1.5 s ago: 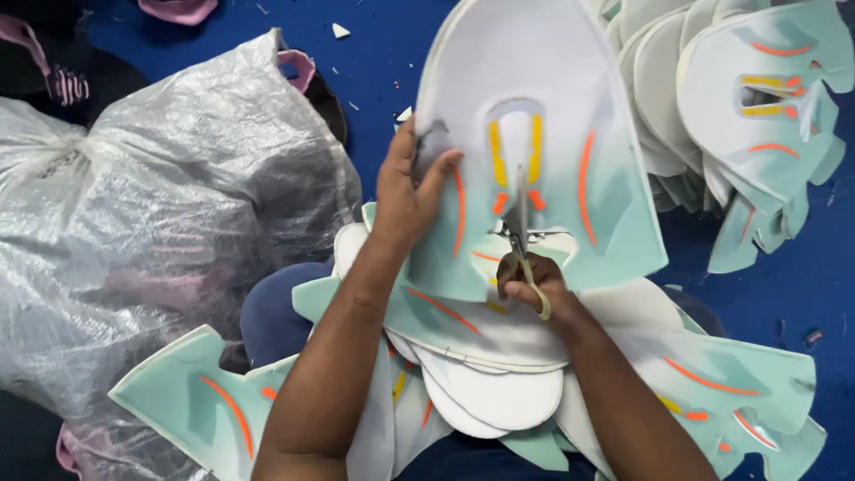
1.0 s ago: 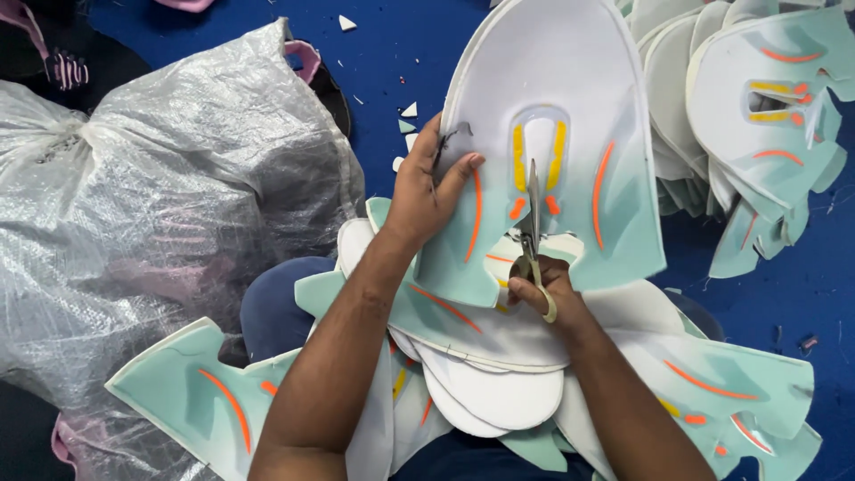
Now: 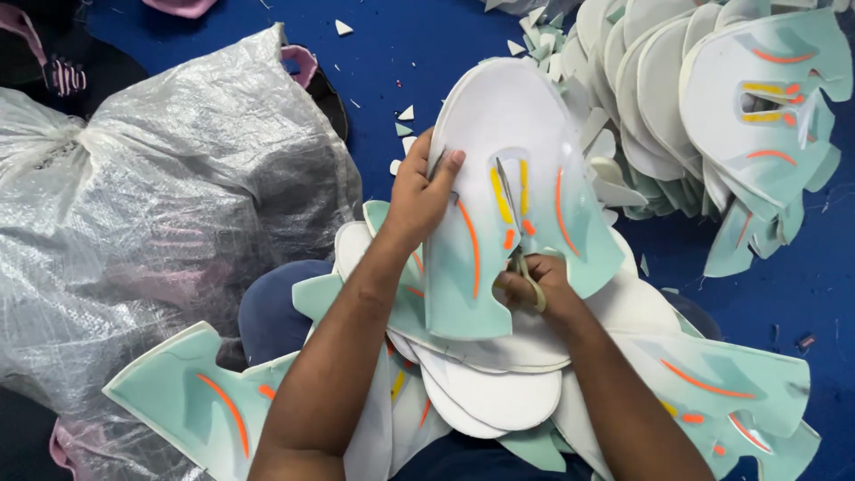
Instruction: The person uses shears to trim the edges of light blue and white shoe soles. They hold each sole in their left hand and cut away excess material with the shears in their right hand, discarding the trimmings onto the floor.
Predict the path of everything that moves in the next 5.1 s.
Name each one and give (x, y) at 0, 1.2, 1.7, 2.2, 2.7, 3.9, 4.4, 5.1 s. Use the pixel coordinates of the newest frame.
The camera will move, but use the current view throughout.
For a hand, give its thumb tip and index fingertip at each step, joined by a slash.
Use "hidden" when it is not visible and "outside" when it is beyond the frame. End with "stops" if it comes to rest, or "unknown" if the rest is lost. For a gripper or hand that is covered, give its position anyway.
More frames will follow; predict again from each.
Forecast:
metal shears with brass handles: (517, 240) (544, 207) (549, 275) (539, 218) (551, 182) (552, 201) (556, 208) hidden
mint and white shoe piece: (510, 194) (545, 233) (583, 179) (570, 207) (546, 155) (551, 195) (559, 208) (528, 197)
left hand: (461, 153)/(458, 132) (490, 170)/(489, 158) (485, 204)/(478, 185) (491, 192)/(492, 168) (501, 196)/(504, 198) (513, 205)/(500, 194) (523, 216)/(508, 203) (504, 198)/(499, 198)
right hand: (507, 277)/(507, 284) (520, 280)/(517, 260) (525, 278)/(520, 277) (531, 273)/(519, 264) (521, 273)/(516, 270) (522, 279)/(518, 278) (523, 324)/(522, 324) (490, 263)/(495, 269)

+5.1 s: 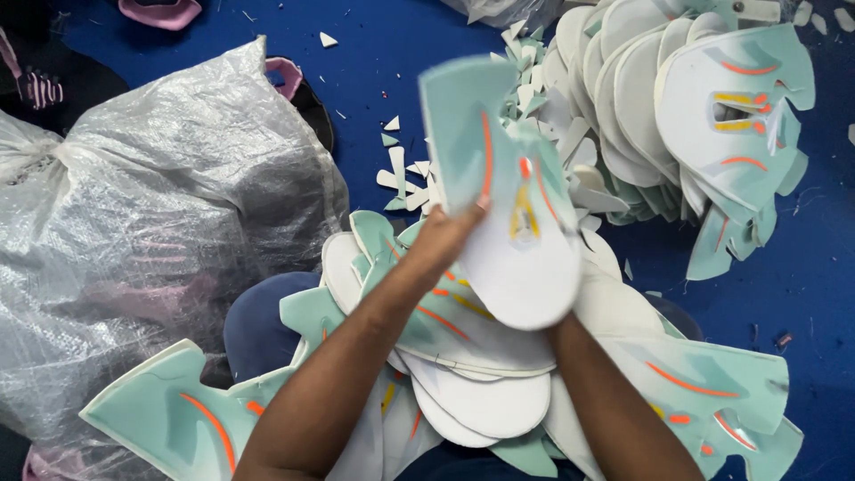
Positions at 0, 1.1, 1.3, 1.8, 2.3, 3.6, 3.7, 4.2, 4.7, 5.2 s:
metal shears with brass handles: hidden (518, 245) (518, 246) (527, 228) (732, 224) (486, 237) stops
mint and white shoe piece: (514, 207) (492, 195) (494, 196) (482, 183) (585, 179) (741, 108) stops
left hand: (490, 209)/(486, 209) (482, 215)/(490, 231) (484, 214)/(494, 230) (476, 202)/(495, 217) (409, 188)/(459, 164) (497, 318)/(484, 281) stops
right hand: (478, 273)/(483, 279) (499, 287)/(495, 274) (496, 286)/(497, 268) (500, 256)/(502, 267) (655, 255)/(657, 237) (498, 269)/(503, 267) stops

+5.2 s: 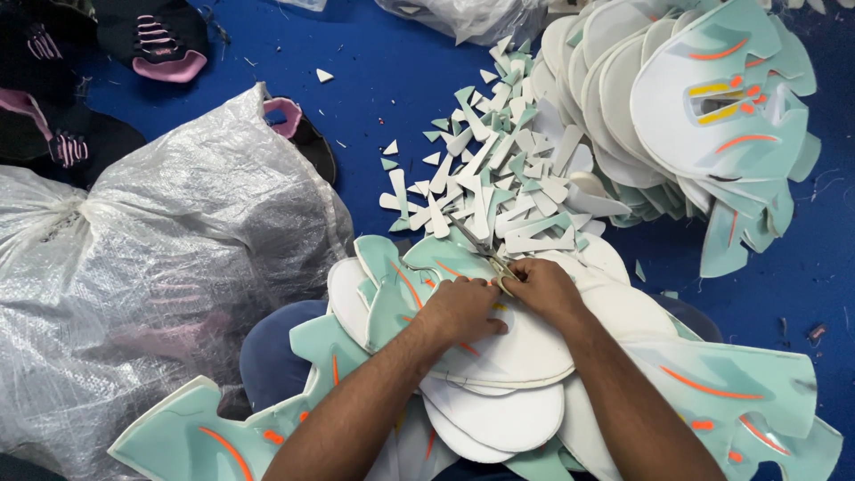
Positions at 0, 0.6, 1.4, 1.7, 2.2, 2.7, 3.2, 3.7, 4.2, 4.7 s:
metal shears with brass handles: (488, 253) (488, 253) (487, 254) (486, 255) (487, 254) (489, 256) (485, 249) (488, 243) (612, 200) (598, 216)
mint and white shoe piece: (485, 306) (485, 306) (485, 306) (485, 306) (485, 306) (485, 306) (485, 306) (482, 312) (495, 290) (388, 140)
left hand: (502, 333)/(489, 294) (502, 333)/(487, 298) (501, 335)/(488, 298) (501, 334)/(488, 296) (500, 334)/(487, 296) (504, 365)/(494, 306) (504, 362)/(494, 300) (512, 399)/(526, 321) (482, 291)/(472, 304) (391, 205)/(404, 213)
right hand: (501, 283)/(508, 281) (502, 283)/(508, 280) (499, 284)/(506, 281) (500, 284)/(506, 282) (500, 285)/(507, 283) (502, 285)/(505, 283) (500, 280)/(508, 278) (504, 276)/(508, 270) (571, 220)/(577, 222) (549, 247)/(566, 233)

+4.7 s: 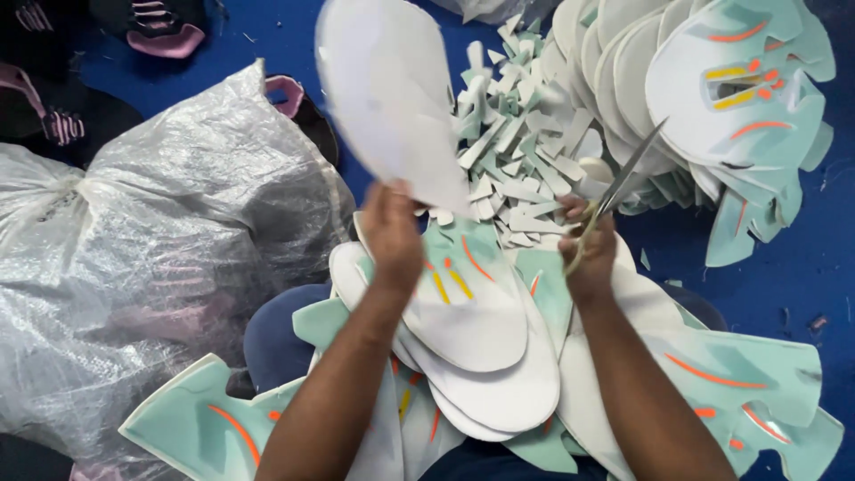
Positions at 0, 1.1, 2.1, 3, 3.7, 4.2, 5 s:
metal shears with brass handles: (608, 200) (614, 201) (528, 214) (517, 245) stops
mint and white shoe piece: (394, 120) (524, 186) (482, 133) (513, 167) (515, 168) (511, 160) (505, 165)
left hand: (399, 187)/(412, 195) (456, 209)/(457, 194) (465, 187)/(469, 181) (460, 178)/(442, 142) (459, 179)/(440, 142) (454, 173)/(435, 144) (450, 177)/(433, 147)
right hand: (557, 232)/(574, 217) (563, 220)/(575, 212) (528, 263)/(519, 245) (507, 293)/(487, 276) (532, 304)/(500, 295) (524, 288)/(492, 273) (538, 293)/(492, 285)

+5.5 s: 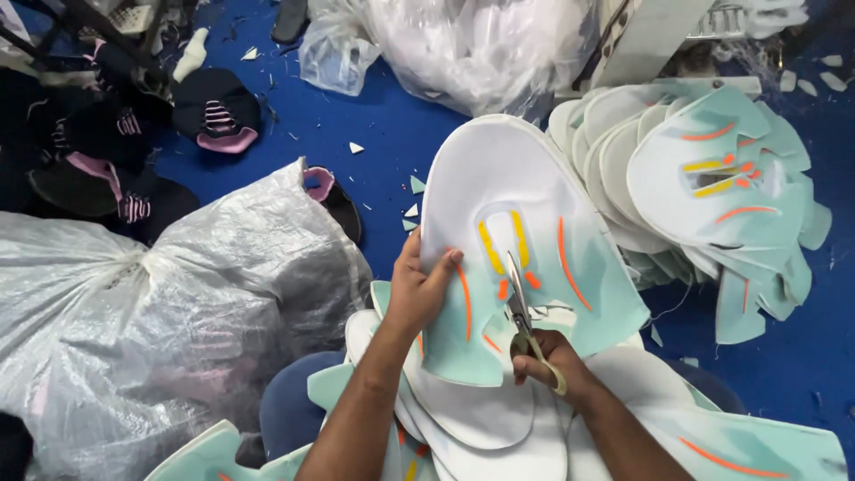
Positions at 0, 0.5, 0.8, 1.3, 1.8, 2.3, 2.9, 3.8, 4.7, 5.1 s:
metal shears with brass handles: (521, 315) (516, 311) (530, 312) (532, 306) (520, 292) (527, 296) (553, 305) (541, 284) (539, 266) (554, 266)
mint and white shoe piece: (506, 247) (504, 249) (522, 262) (526, 264) (507, 264) (528, 296) (567, 248) (549, 263) (527, 250) (534, 262)
left hand: (457, 251)/(447, 226) (459, 253)/(448, 221) (479, 264)/(472, 232) (486, 266)/(481, 241) (449, 240)/(442, 215) (475, 252)/(473, 233) (491, 278)/(491, 280) (477, 262)/(474, 247) (490, 265)/(481, 253) (493, 268)/(484, 260)
right hand: (515, 360)/(517, 365) (507, 351)/(514, 358) (515, 342)/(517, 346) (521, 336)/(517, 340) (513, 344)/(512, 343) (514, 345)/(505, 328) (532, 330)/(530, 332) (522, 334)/(515, 336) (532, 328)/(520, 308) (550, 318)/(536, 299)

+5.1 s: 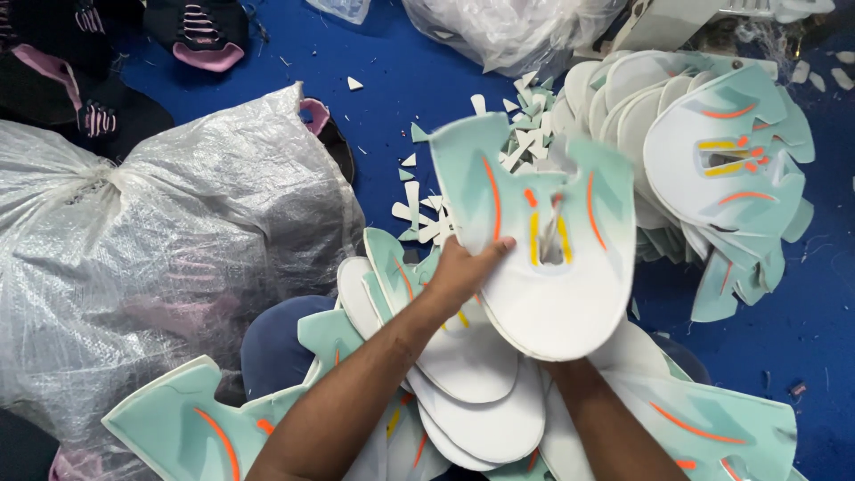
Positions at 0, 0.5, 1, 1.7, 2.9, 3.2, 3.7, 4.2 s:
metal shears with brass handles: (553, 243) (557, 251) (562, 238) hidden (528, 275) (540, 254) (777, 255) (582, 249)
mint and white shoe piece: (549, 237) (557, 252) (561, 259) (507, 194) (496, 227) (485, 223) (671, 205) (726, 171)
left hand: (508, 238)/(495, 228) (519, 253)/(506, 244) (524, 260)/(516, 248) (429, 205)/(462, 196) (495, 232)/(510, 238) (474, 216)/(507, 213) (498, 276)/(493, 256) (494, 406)/(517, 338)
right hand: (543, 294)/(529, 274) (579, 275)/(547, 262) (585, 268)/(553, 250) (539, 268)/(533, 261) (507, 301)/(513, 305) (515, 282)/(515, 289) (697, 267)/(694, 250) (565, 259)/(566, 260)

